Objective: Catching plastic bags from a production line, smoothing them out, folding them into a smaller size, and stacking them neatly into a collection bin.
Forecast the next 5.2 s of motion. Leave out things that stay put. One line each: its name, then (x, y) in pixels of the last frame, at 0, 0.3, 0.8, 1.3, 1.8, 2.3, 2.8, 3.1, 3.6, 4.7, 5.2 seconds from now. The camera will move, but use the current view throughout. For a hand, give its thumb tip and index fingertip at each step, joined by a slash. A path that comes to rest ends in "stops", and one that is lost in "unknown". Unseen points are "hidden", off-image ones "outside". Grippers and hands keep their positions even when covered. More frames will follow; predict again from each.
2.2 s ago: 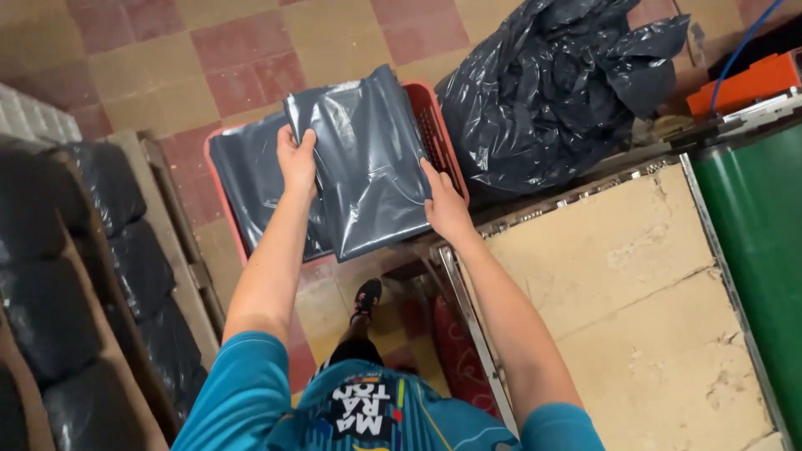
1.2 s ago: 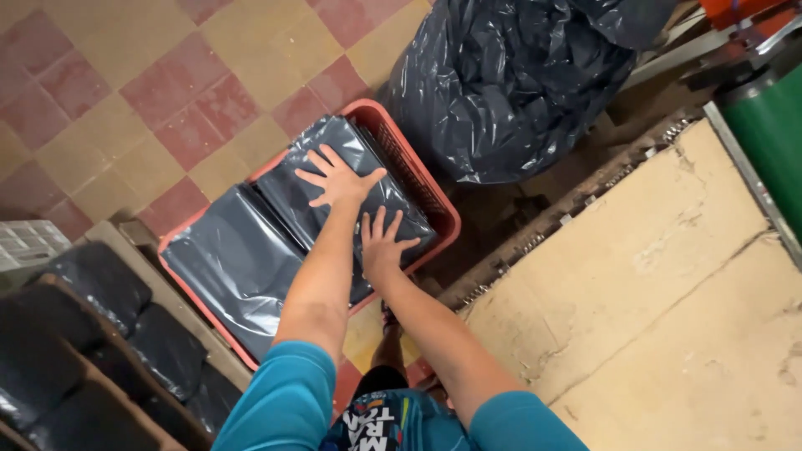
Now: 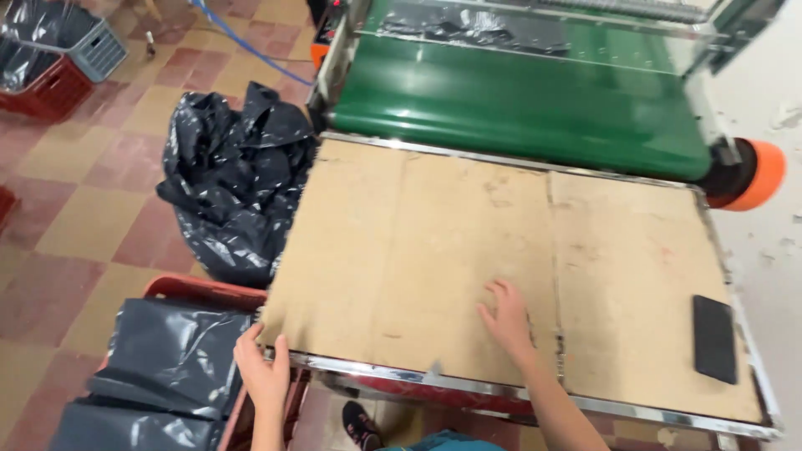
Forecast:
black plastic bag: (476, 28) (476, 28) (476, 28) (476, 28) (476, 28) (476, 28) (476, 28) (476, 28) (476, 28) (456, 119) (438, 192)
left hand: (280, 339)/(262, 326) (393, 315)/(380, 297) (420, 321)/(405, 301) (421, 326)/(407, 303) (413, 283)/(407, 284) (411, 276)/(405, 281) (411, 276)/(405, 281) (411, 277)/(405, 281) (415, 275)/(409, 281) (429, 162)/(428, 167) (396, 280)/(380, 260)
right hand: (480, 306)/(486, 287) (563, 315)/(576, 297) (573, 317)/(583, 300) (562, 307)/(579, 301) (537, 299)/(562, 285) (536, 300)/(559, 285) (536, 299)/(558, 285) (536, 300)/(558, 286) (527, 302)/(551, 281) (515, 298)/(535, 282) (576, 281)/(624, 266)

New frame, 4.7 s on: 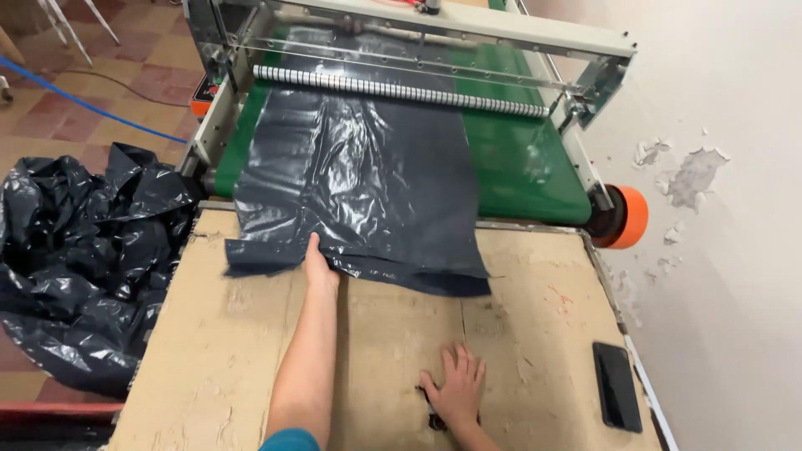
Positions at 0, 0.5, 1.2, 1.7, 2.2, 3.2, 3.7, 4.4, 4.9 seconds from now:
black plastic bag: (357, 175) (336, 263) (343, 300) (351, 289) (357, 324) (348, 334) (356, 340) (381, 372) (362, 387)
left hand: (317, 234)/(319, 238) (229, 438)/(217, 402) (217, 227)/(215, 204) (208, 424)/(174, 434) outside (354, 311)/(344, 284) (351, 287)/(344, 269) (220, 253)/(270, 258) (234, 294)/(216, 280)
right hand: (424, 373)/(442, 351) (480, 349)/(522, 329) (551, 362)/(548, 332) (501, 404)/(511, 398) (527, 440)/(538, 436) (459, 234)/(486, 222) (459, 227)/(479, 217) (497, 282)/(492, 277) (505, 318)/(487, 317)

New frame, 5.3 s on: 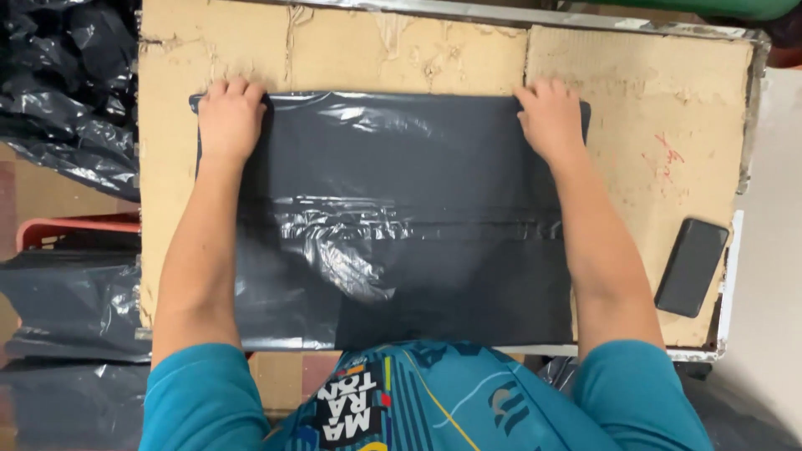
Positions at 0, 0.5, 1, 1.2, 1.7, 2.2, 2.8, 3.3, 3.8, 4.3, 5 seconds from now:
black plastic bag: (395, 219) (381, 193) (383, 190) (386, 186) (397, 183) (398, 180) (445, 239) (478, 222) (466, 227) (411, 308) outside
left hand: (262, 108)/(257, 93) (205, 181)/(204, 177) (364, 239)/(353, 203) (371, 225)/(352, 182) (378, 175)/(358, 125) (298, 252)/(302, 231) (382, 202)/(394, 229) (385, 216)/(380, 220) (467, 170)/(452, 147) (325, 408)/(303, 395) outside
right hand: (525, 111)/(520, 94) (579, 195)/(577, 205) (408, 247)/(410, 215) (402, 229)/(419, 181) (429, 158)/(446, 121) (382, 243)/(379, 206) (419, 299)/(423, 291) (470, 287)/(469, 280) (497, 310)/(506, 290) (440, 300)/(449, 290) (135, 438)/(76, 432)

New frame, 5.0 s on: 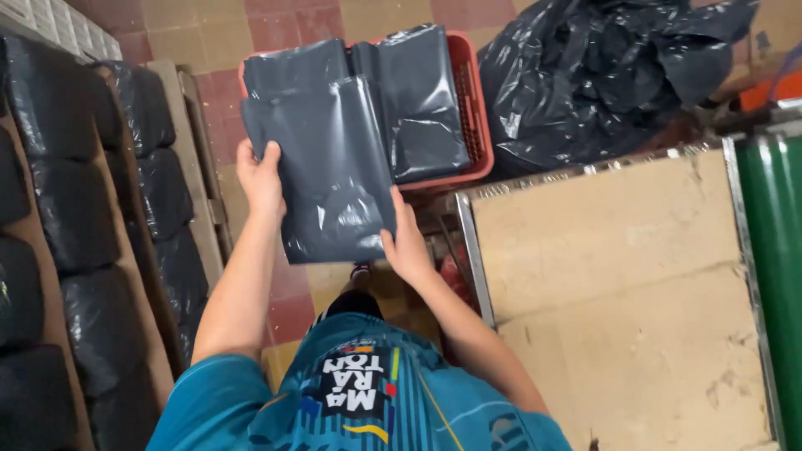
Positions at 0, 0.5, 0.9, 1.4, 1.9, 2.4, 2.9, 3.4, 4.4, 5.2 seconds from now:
black plastic bag: (323, 169) (301, 110) (342, 94) (404, 86) (408, 97) (418, 105) (422, 118) stops
left hand: (272, 146)/(265, 143) (260, 93)/(245, 89) (305, 82)/(282, 79) (403, 77)/(381, 36) (446, 83)/(417, 38) (443, 76)/(416, 40) (442, 197)/(446, 184) (586, 362)/(594, 347) (585, 353)/(601, 335) (582, 353)/(599, 335)
right hand: (385, 233)/(394, 187) (353, 150)/(351, 115) (405, 143)/(402, 106) (430, 147)/(443, 99) (396, 156)/(423, 104) (403, 145)/(424, 113) (577, 301)/(600, 293) outside stops

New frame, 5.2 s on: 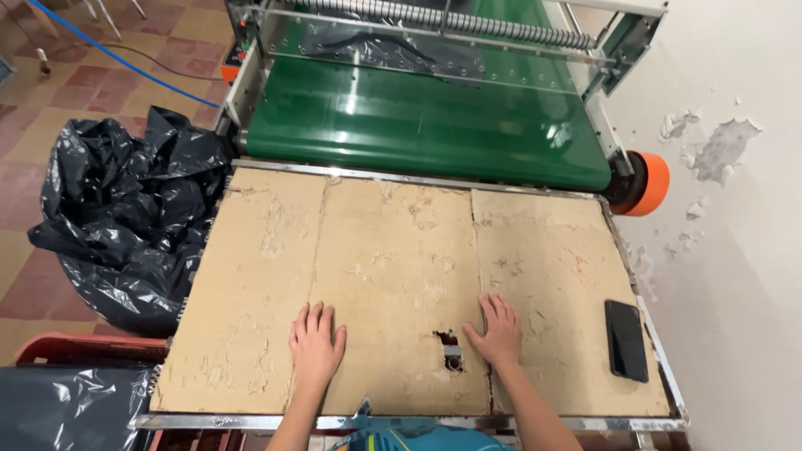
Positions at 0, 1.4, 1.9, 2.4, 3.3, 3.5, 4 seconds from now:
left hand: (342, 329)/(331, 309) (342, 329)/(331, 310) (343, 330)/(331, 310) (344, 332)/(332, 311) (343, 331)/(333, 312) (360, 304)/(352, 293) (377, 185)/(378, 188)

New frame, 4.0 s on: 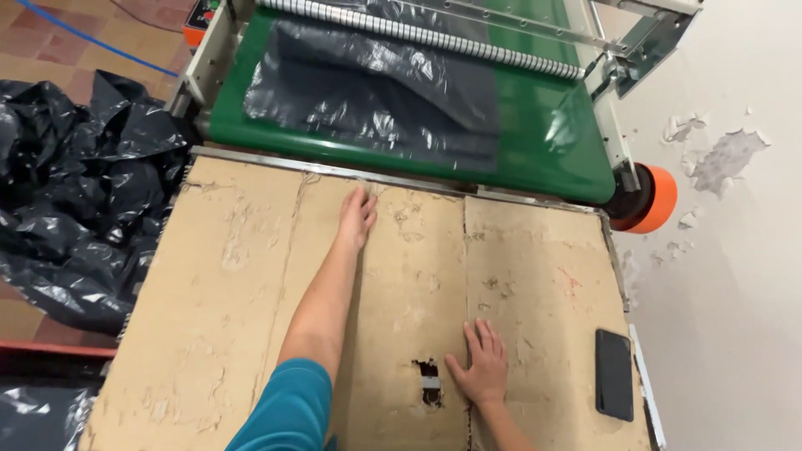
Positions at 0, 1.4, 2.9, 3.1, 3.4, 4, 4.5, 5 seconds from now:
black plastic bag: (376, 90) outside outside hidden outside (373, 277) (375, 307) (379, 273)
left hand: (358, 186)/(360, 187) (175, 441)/outside unknown
right hand: (447, 353)/(465, 322) (527, 403)/(504, 413) outside outside (645, 347)/(645, 322) (517, 375)/(526, 379) (522, 422)/(533, 422) (399, 304)/(418, 275)

